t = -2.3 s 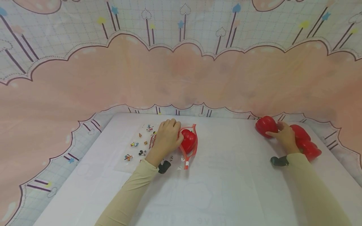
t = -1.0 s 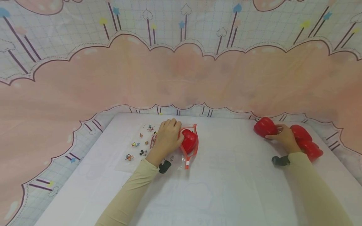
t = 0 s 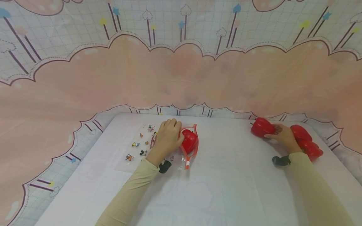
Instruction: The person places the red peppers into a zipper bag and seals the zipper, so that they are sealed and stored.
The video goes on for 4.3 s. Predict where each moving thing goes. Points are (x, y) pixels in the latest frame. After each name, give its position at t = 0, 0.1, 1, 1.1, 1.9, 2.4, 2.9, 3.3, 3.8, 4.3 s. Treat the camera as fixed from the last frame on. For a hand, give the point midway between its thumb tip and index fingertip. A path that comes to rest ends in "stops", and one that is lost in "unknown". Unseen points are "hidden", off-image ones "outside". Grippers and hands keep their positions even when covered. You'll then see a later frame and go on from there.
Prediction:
red bell pepper: (262, 128) (262, 128) (262, 127) (262, 127) (246, 127) (226, 132) (215, 134) (212, 136) (210, 136) (206, 137)
right hand: (265, 130) (264, 129) (265, 126) (265, 126) (249, 126) (228, 131) (217, 134) (213, 136) (211, 136) (207, 136)

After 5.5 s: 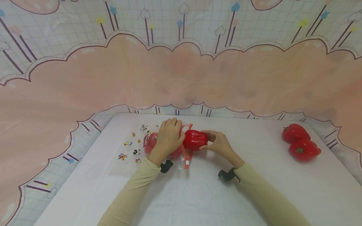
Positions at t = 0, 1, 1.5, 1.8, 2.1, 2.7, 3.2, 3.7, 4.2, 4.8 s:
red bell pepper: (195, 139) (190, 144) (189, 142) (188, 140) (187, 139) (184, 137) (182, 136) stops
right hand: (197, 139) (189, 144) (189, 141) (187, 137) (186, 136) (185, 135) (184, 132) (187, 131) (193, 130) (213, 127)

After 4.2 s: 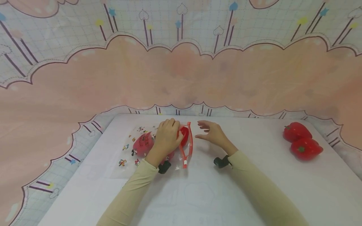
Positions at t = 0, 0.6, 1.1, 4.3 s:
right hand: (193, 130) (213, 126) (235, 123) unknown

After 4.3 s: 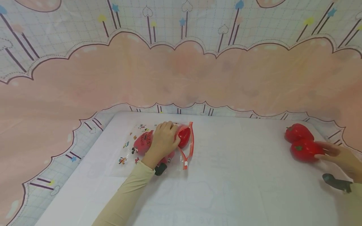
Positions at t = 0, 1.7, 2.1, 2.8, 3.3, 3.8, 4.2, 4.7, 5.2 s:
red bell pepper: hidden (296, 147) (293, 146) (289, 140) (285, 133) (276, 128) (264, 126) (249, 126) (233, 126)

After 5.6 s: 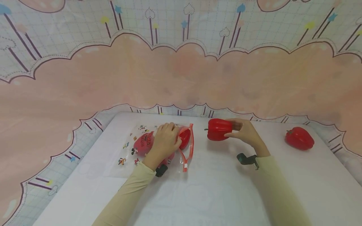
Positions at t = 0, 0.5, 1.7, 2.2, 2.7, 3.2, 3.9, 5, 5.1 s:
red bell pepper: (219, 129) (208, 132) (199, 134) (193, 137) (189, 139) (184, 143) (177, 149) stops
right hand: (221, 127) (209, 130) (200, 132) (194, 136) (189, 139) (185, 144) (182, 149) (214, 134) (222, 131)

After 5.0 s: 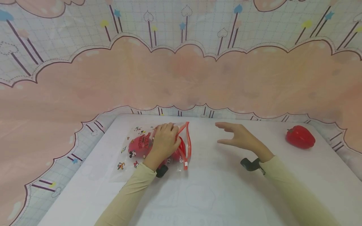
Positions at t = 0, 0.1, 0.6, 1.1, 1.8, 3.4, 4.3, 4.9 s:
right hand: (213, 134) (222, 131) (257, 123) (285, 123) (302, 128) (305, 140) (303, 140) (301, 137)

